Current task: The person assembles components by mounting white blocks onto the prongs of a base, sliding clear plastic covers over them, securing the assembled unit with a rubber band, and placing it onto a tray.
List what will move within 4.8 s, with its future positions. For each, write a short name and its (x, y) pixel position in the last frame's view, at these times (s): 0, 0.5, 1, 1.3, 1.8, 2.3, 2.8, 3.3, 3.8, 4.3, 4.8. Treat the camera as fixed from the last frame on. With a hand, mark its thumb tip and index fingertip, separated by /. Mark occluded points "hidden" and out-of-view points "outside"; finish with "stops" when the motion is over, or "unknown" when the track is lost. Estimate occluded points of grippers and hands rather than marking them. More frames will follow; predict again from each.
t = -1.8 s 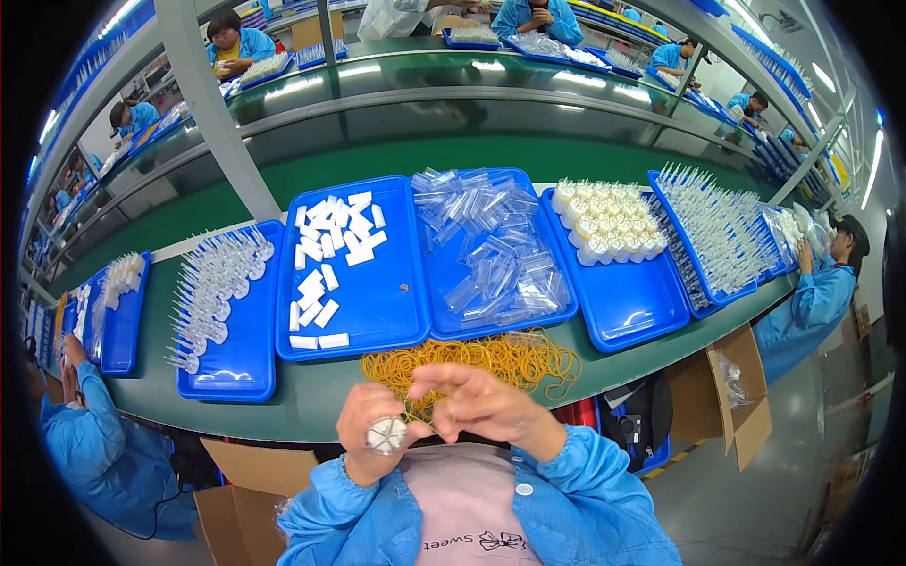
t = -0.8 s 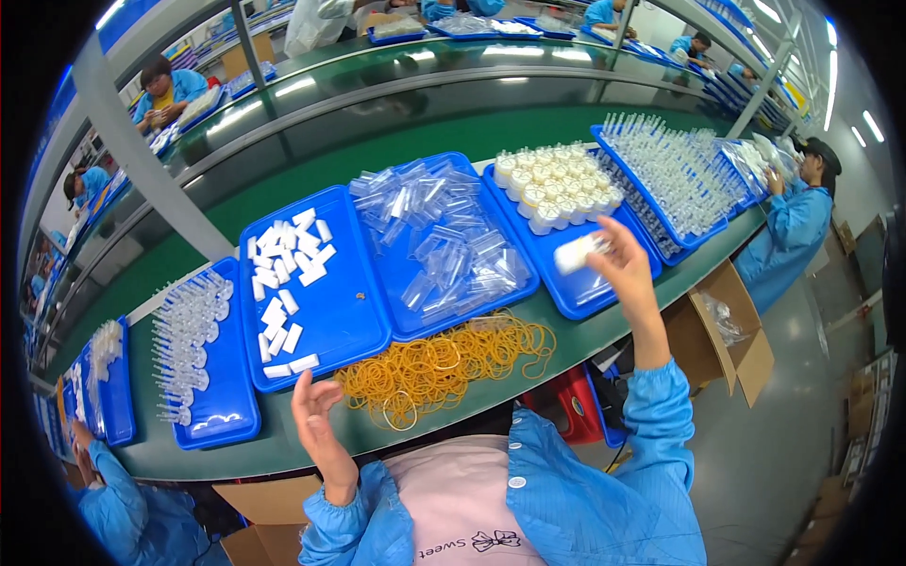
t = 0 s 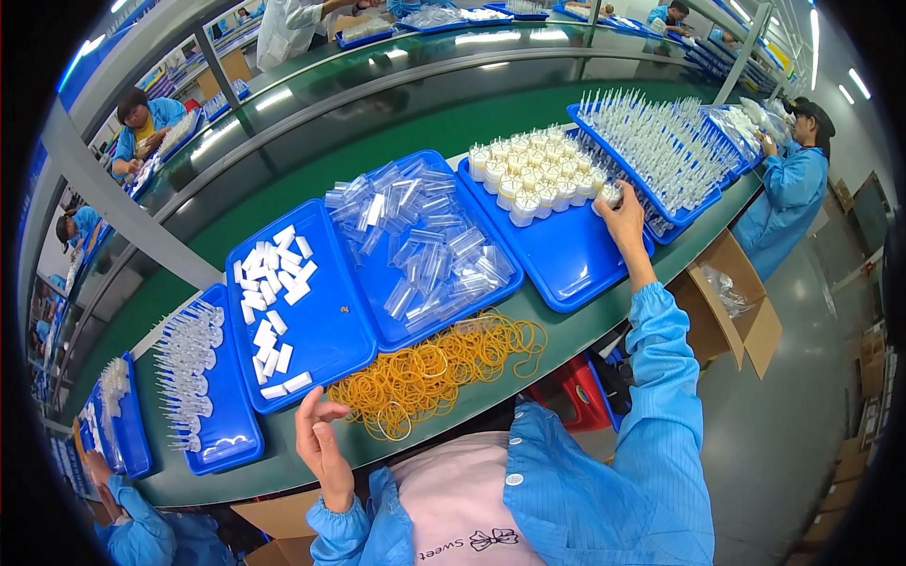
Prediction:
tangled yellow rubber band: (344, 308) (344, 308) (344, 308) (344, 308) (344, 308) (349, 334) (355, 362) (363, 390) (380, 360) (354, 394) hidden
right hand: (597, 204)/(618, 181) (599, 202)/(618, 181) (597, 207)/(627, 177) (611, 209)/(635, 185) (420, 290)/(419, 281) (350, 297)/(353, 294) (333, 413)/(328, 410) (334, 415)/(331, 409) (321, 394)/(328, 394) (327, 414)/(340, 419) (347, 401)/(337, 407)

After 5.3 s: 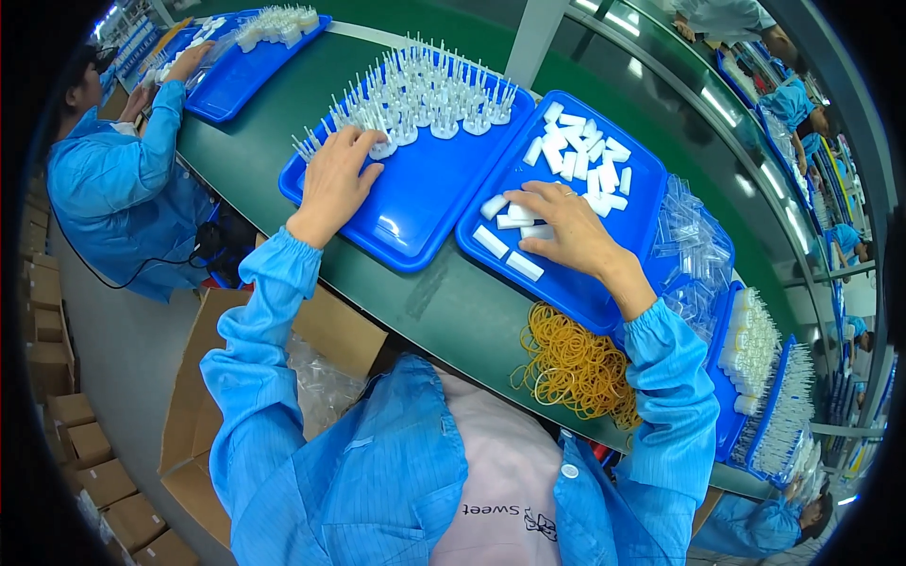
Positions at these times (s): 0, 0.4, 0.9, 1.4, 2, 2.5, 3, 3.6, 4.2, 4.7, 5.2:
round plastic base with prongs: (381, 144) (390, 155) (449, 256) (565, 355) (582, 404) (565, 399) (581, 401) (583, 401) (603, 402) (596, 404) (584, 392)
white block: hidden hidden hidden hidden hidden hidden hidden hidden (667, 334) (650, 362) (597, 380)
white block: hidden hidden (564, 282) (564, 282) (564, 282) (605, 259) (636, 267) (587, 224) stops
left hand: (379, 165)/(382, 145) (383, 162)/(384, 146) (440, 256)/(432, 237) (545, 361)/(551, 341) (557, 414)/(574, 396) (542, 407)/(556, 391) (559, 406)/(573, 390) (564, 403)/(573, 385) (585, 400)/(587, 383) (575, 401)/(582, 384) (566, 394)/(576, 372)
right hand: (526, 243)/(511, 197) (543, 245)/(528, 224) (612, 312)/(607, 290) (636, 326)/(635, 314) (573, 269)/(558, 238) (609, 269)/(600, 253) (631, 267)/(637, 243) (653, 277)/(650, 260) (680, 340)/(676, 307) (672, 353)/(663, 335) (621, 377)/(623, 360)

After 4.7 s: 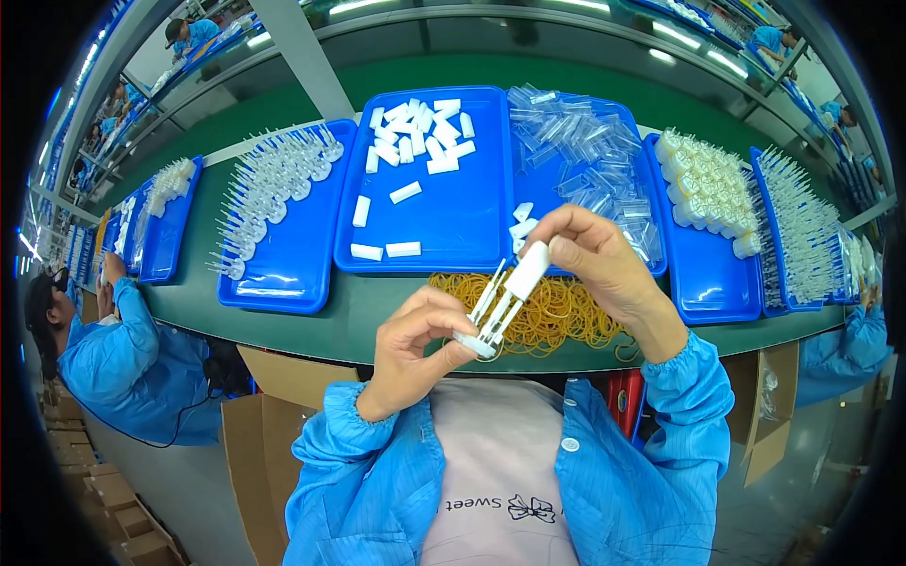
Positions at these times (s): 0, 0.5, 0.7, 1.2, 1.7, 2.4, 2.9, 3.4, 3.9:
round plastic base with prongs: (478, 340) (479, 334) (480, 329) (468, 321) (466, 317) (477, 320) (477, 324) (476, 332) (465, 311)
white block: (528, 270) (498, 316) (494, 305) (485, 300) (485, 298) (496, 294) (496, 301) (489, 312) (477, 285)
white block: (524, 228) (524, 228) (524, 228) (534, 208) (534, 186) (507, 222) (509, 261) (502, 311) (490, 295)
left hand: (472, 347)/(470, 328) (479, 344)/(474, 319) (476, 336)/(471, 316) (465, 330)/(461, 307) (460, 322)/(462, 304) (470, 325)/(476, 309) (470, 334)/(480, 319) (477, 334)/(461, 292) (462, 316)/(457, 295)
right hand: (543, 248)/(528, 236) (520, 300)/(512, 283) (537, 218)/(525, 198) (539, 208)/(523, 188) (529, 203)/(527, 186) (512, 208)/(502, 202) (516, 237)/(510, 240) (499, 287)/(501, 293) (520, 236)/(520, 213)

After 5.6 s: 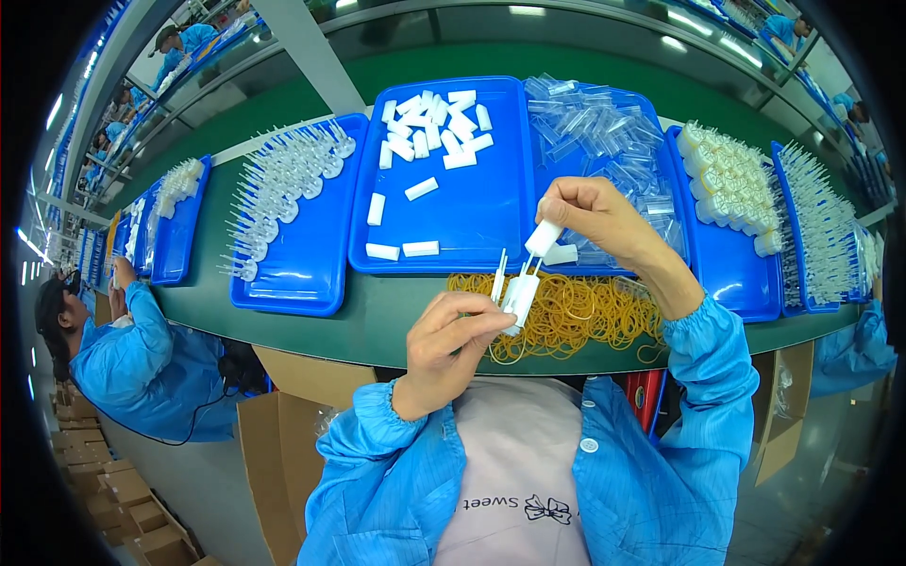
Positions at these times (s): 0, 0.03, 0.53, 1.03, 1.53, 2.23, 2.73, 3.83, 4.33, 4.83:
round plastic base with prongs: (505, 321) (505, 322) (506, 322) (498, 318) (474, 297) (509, 317) (517, 325) (507, 319) stops
white block: (544, 238) (543, 238) (525, 267) (516, 301) (491, 272) (529, 292) (538, 302) hidden hidden hidden
white block: (561, 255) (561, 255) (559, 255) (558, 256) (558, 257) (553, 210) (549, 243) (522, 293) stops
left hand: (499, 328)/(507, 318) (499, 328)/(507, 318) (497, 328)/(510, 312) (490, 315)/(472, 272) (468, 300)/(466, 279) (500, 321)/(510, 304) (506, 330)/(521, 320) (497, 321)/(496, 303) (497, 323)/(501, 308) (498, 325)/(505, 310)
right hand: (539, 206)/(537, 223) (539, 207)/(537, 224) (518, 243)/(529, 245) (505, 274)/(512, 276) (558, 265)/(559, 247) (561, 196)/(542, 203) (547, 213)/(539, 242) (563, 229)/(556, 209) (555, 223)/(550, 204) (551, 253)/(552, 236)

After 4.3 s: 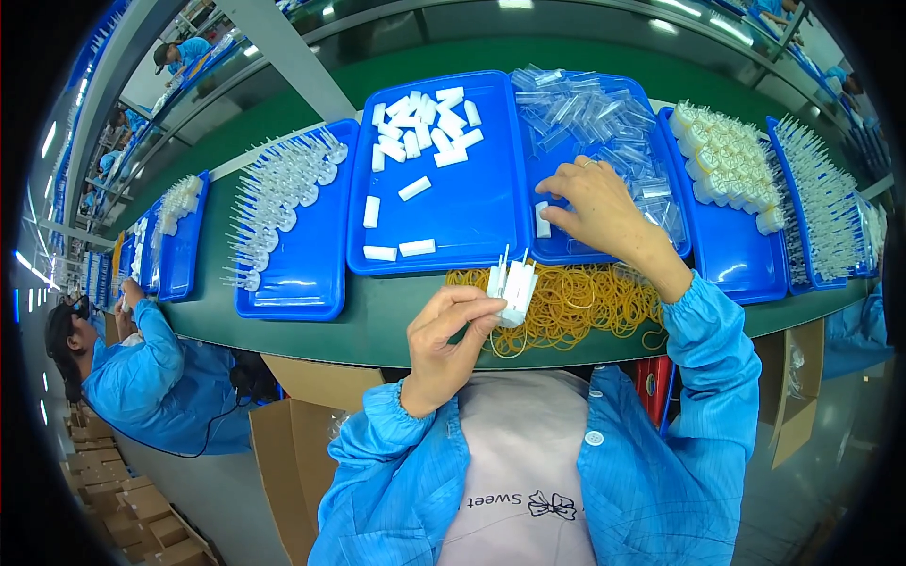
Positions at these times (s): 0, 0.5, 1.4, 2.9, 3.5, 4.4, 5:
round plastic base with prongs: (507, 313) (508, 314) (524, 323) (506, 336) (483, 283) (495, 284) (502, 329)
white block: (520, 287) (521, 288) (538, 299) hidden hidden hidden hidden
white block: (542, 219) (548, 231) (530, 248) (526, 315) (498, 263) (506, 271) hidden
clear plastic cover: hidden hidden hidden hidden hidden (551, 204) (584, 298)
left hand: (496, 317)/(499, 301) (497, 319)/(503, 303) (510, 331)/(521, 319) (492, 345)/(488, 338) (488, 275)/(476, 250) (483, 274)/(482, 248) (508, 331)/(500, 300)
right hand: (551, 214)/(545, 195) (550, 244)/(550, 227) (527, 220)/(523, 226) (517, 298)/(524, 301) (536, 207)/(535, 194) (560, 209)/(550, 195) (585, 325)/(606, 255)

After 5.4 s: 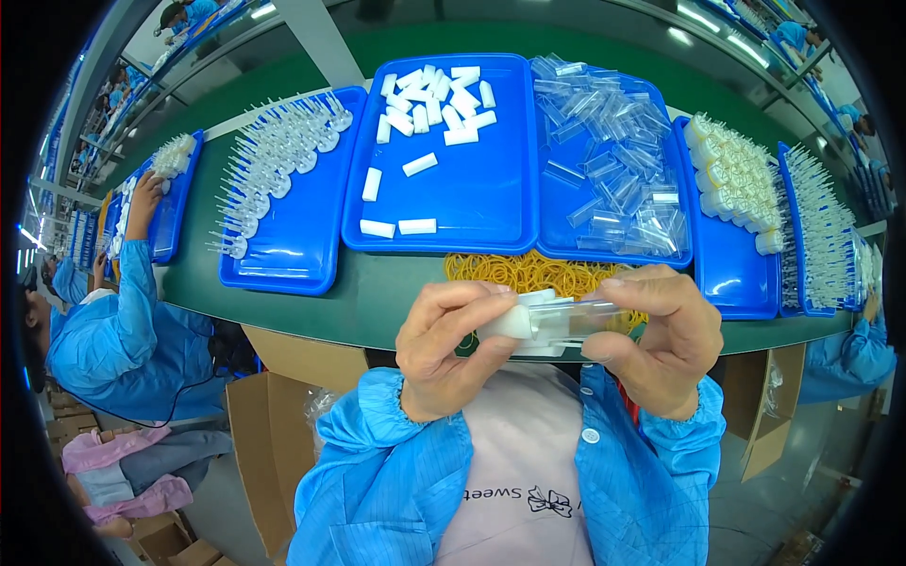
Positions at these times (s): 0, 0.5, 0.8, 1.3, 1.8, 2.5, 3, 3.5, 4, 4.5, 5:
round plastic base with prongs: (504, 321) (517, 327) (519, 329) (521, 316) (516, 298) (497, 275) (510, 303) (511, 290) (489, 267) (486, 268) hidden
clear plastic cover: (573, 318) (573, 322) (571, 318) (576, 289) (566, 277) (576, 271) (566, 301) (548, 292) (503, 254) (508, 254) hidden
clear plastic cover: hidden hidden hidden hidden hidden hidden hidden hidden hidden (564, 175) (584, 239)
left hand: (516, 333)/(510, 299) (517, 334)/(515, 306) (517, 331)/(517, 305) (519, 318)/(525, 295) (521, 302)/(521, 288) (493, 288)/(487, 245) (514, 324)/(498, 280) (515, 315)/(504, 270) (477, 273)/(483, 236) (491, 288)/(484, 235) unknown
right hand: (567, 357)/(601, 292) (568, 354)/(597, 296) (568, 338)/(595, 292) (584, 299)/(592, 265) (575, 284)/(577, 255) (598, 269)/(600, 249) (581, 299)/(593, 286) (566, 290)/(576, 279) (554, 179)/(553, 162) (581, 174)/(571, 165) (601, 252)/(589, 206)

